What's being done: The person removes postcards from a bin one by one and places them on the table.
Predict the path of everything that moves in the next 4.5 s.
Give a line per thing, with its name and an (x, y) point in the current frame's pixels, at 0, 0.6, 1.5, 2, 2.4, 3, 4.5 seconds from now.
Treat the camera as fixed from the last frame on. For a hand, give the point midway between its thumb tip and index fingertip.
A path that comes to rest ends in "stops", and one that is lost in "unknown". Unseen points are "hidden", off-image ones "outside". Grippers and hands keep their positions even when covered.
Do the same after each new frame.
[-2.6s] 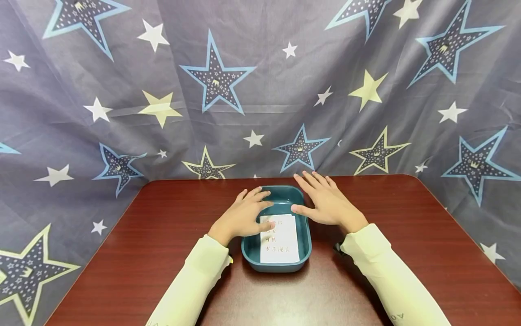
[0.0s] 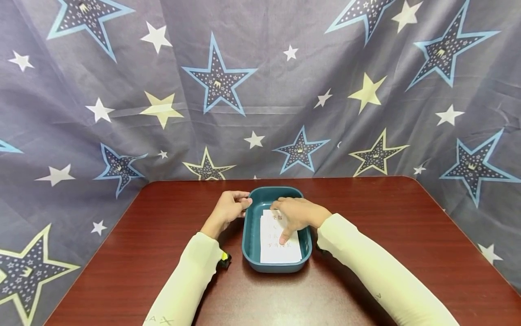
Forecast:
white postcard with large Chinese characters: (281, 235) (279, 220) (320, 204) (332, 221) (329, 229) (332, 235) (334, 234)
right hand: (268, 224) (272, 195) (317, 182) (324, 200) (320, 210) (326, 218) (284, 199)

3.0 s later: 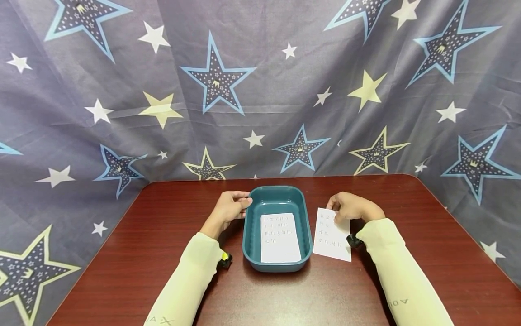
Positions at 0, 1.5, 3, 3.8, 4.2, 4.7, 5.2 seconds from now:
white postcard with four lines of Chinese text: (280, 238) (280, 238) (281, 236) (279, 232) (280, 227) (302, 207) (332, 206)
right hand: (326, 217) (284, 199) (269, 224) (272, 207) (277, 201) (303, 184) (333, 185)

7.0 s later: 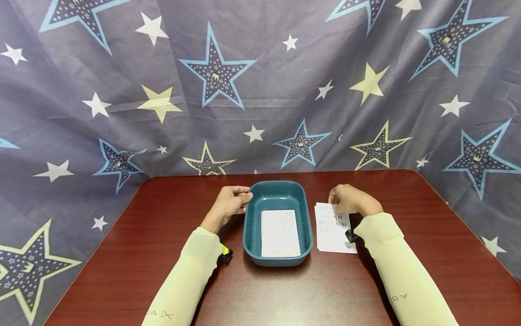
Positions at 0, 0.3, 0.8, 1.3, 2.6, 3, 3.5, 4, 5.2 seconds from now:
white postcard with floral decoration: (280, 234) (280, 234) (280, 234) (280, 234) (280, 233) (280, 233) (280, 234) (280, 234) (285, 219)
right hand: (325, 208) (324, 208) (314, 192) (287, 184) (268, 222) (269, 226) (269, 225) (269, 225) (278, 196)

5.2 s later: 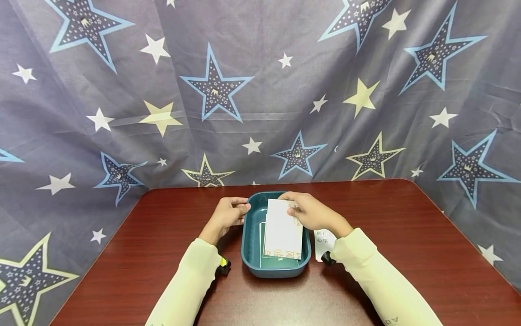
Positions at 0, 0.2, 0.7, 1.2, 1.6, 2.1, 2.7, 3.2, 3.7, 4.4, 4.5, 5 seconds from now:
white postcard with floral decoration: (283, 228) (286, 223) (303, 203) (331, 207) (336, 223) (333, 233) stops
right hand: (275, 205) (279, 199) (302, 182) (327, 186) (326, 201) (322, 213) (321, 219) (319, 214) (300, 195) (273, 207) (271, 210) (265, 223)

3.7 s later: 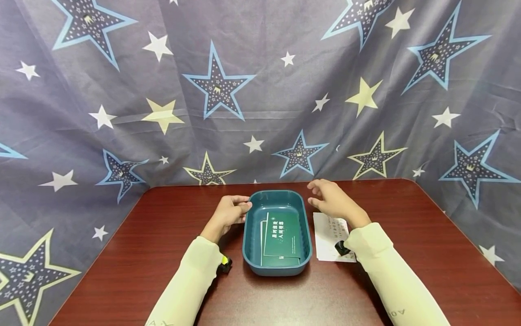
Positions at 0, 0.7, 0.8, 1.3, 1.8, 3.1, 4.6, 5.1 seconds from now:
green postcard with white Chinese text: (283, 235) (283, 235) (283, 235) (283, 235) (283, 234) (279, 236) (312, 201) (332, 201)
right hand: (301, 194) (274, 205) (272, 209) (267, 222) (265, 231) (271, 212) (313, 177) (333, 178)

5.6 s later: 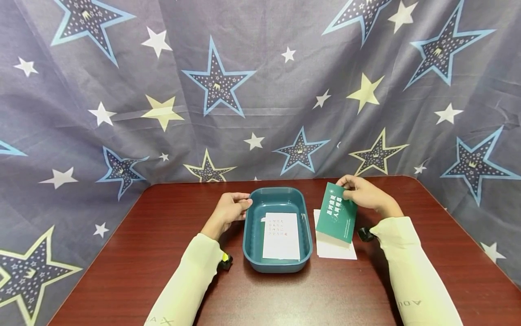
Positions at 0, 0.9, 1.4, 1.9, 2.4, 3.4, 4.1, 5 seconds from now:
green postcard with white Chinese text: (337, 213) (334, 229) (335, 231) stops
right hand: (332, 191) (322, 212) (321, 214) (320, 214) (301, 195) (266, 217) (268, 230) (271, 216)

